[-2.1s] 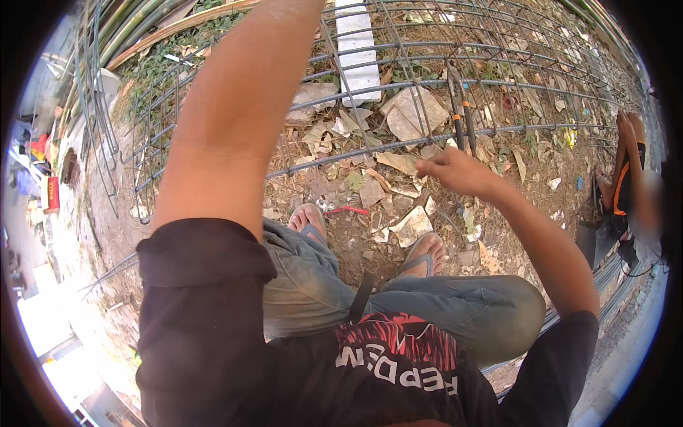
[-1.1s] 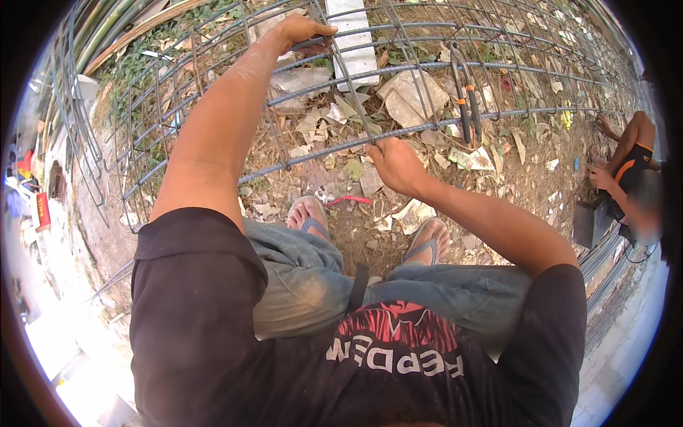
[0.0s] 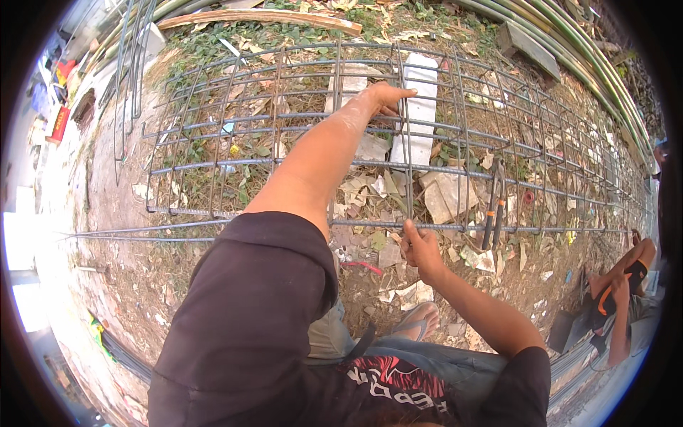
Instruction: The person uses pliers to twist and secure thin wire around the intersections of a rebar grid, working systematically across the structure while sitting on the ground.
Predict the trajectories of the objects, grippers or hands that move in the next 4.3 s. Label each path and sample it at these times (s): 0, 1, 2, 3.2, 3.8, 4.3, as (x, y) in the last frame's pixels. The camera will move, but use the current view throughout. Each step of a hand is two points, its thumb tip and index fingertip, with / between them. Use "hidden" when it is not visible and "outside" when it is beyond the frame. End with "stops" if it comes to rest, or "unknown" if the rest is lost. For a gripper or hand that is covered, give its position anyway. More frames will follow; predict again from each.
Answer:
rectangular steel rebar stirrup: (408, 160) (399, 158) (393, 148) (388, 155) (385, 148) (389, 146)
left hand: (419, 93)/(403, 101) (411, 100)/(394, 102) (406, 88)/(380, 99) (401, 90)/(386, 93) (398, 87)/(384, 92) (401, 76)/(373, 78)
right hand: (409, 219)/(407, 245) (389, 236)/(392, 238) (400, 215)/(396, 246) (384, 218)/(381, 238) (383, 215)/(377, 231) (412, 239)/(410, 252)

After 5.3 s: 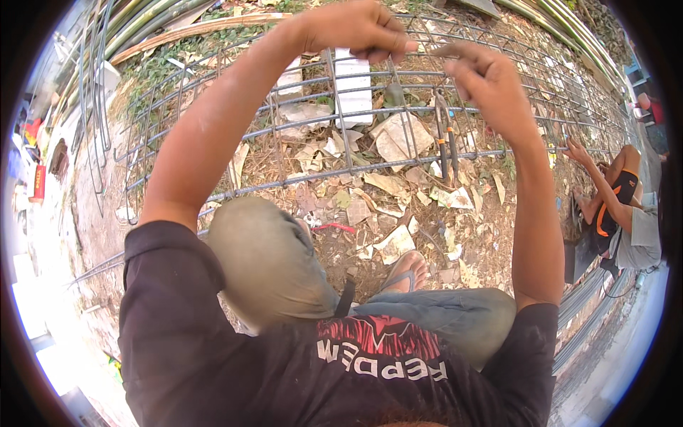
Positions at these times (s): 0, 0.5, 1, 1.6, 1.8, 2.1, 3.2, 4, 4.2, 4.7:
short piece of thin tie wire: (425, 52) (350, 131) (341, 117) (342, 115) (344, 110) (347, 113) (346, 123) (340, 111) (332, 111) (351, 115)
rectangular steel rebar stirrup: (340, 115) (341, 108) (338, 99) (339, 102) (337, 100) (341, 100) (340, 104) (333, 100) stops
left hand: (419, 52)/(393, 59) (351, 114)/(336, 119) (348, 114)/(331, 128) (348, 113)/(338, 119) (346, 114)/(337, 120) (349, 117)/(337, 123) (346, 115)/(335, 119) (342, 130)/(341, 117) (338, 135)/(340, 120) (346, 128)/(340, 120)
right hand: (448, 65)/(439, 65) (363, 148)/(364, 148) (348, 124)/(352, 119) (352, 116)/(354, 113) (353, 107)/(356, 103) (353, 111)/(354, 106) (362, 143)/(365, 137) (365, 117)/(362, 115) (349, 113)/(345, 108) (365, 121)/(369, 116)

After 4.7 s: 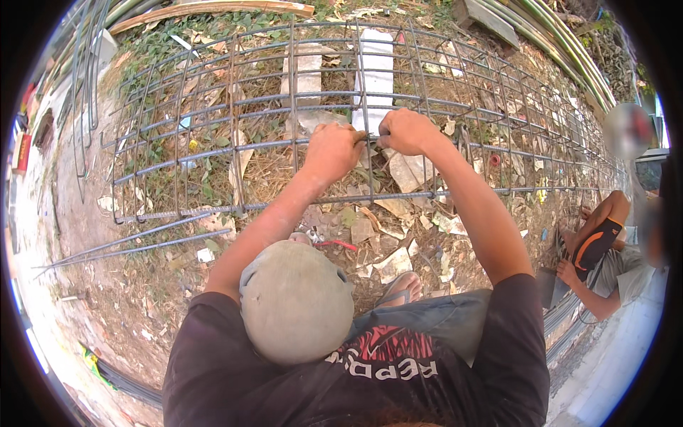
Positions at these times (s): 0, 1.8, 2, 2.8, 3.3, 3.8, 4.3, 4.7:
pliers with orange and black handles: (465, 147) (405, 120) (404, 119) (409, 131) (409, 134) (415, 127) stops
left hand: (362, 147)/(356, 137) (383, 108)/(362, 125) (385, 111)/(367, 131) stops
right hand: (382, 142)/(386, 137) (438, 114)/(434, 109) (431, 109)/(430, 106) (430, 140)/(422, 110) (430, 130)/(438, 127) (437, 126)/(438, 110) (446, 121)/(438, 109) (443, 117)/(433, 103)

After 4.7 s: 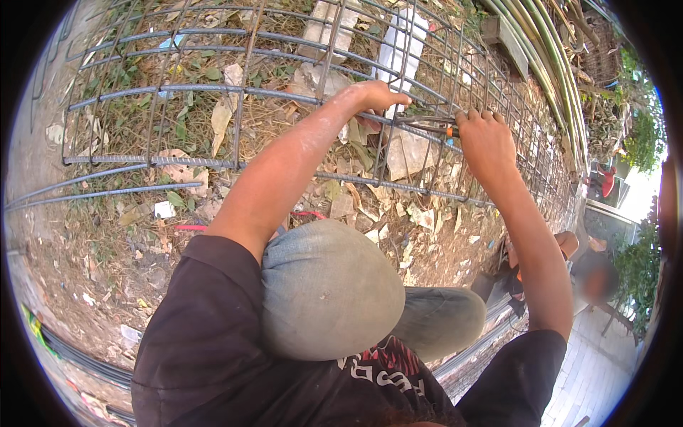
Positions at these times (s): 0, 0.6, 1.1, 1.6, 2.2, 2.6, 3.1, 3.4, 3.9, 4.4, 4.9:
right hand: (472, 131)/(466, 114) (474, 137)/(462, 125) (476, 138)/(462, 122) (474, 141)/(467, 125) (474, 133)/(471, 121) (466, 141)/(469, 127) (458, 135)/(457, 112) (461, 148)/(457, 135) (466, 108)/(459, 101) (459, 145)/(466, 133) (466, 138)/(464, 115)

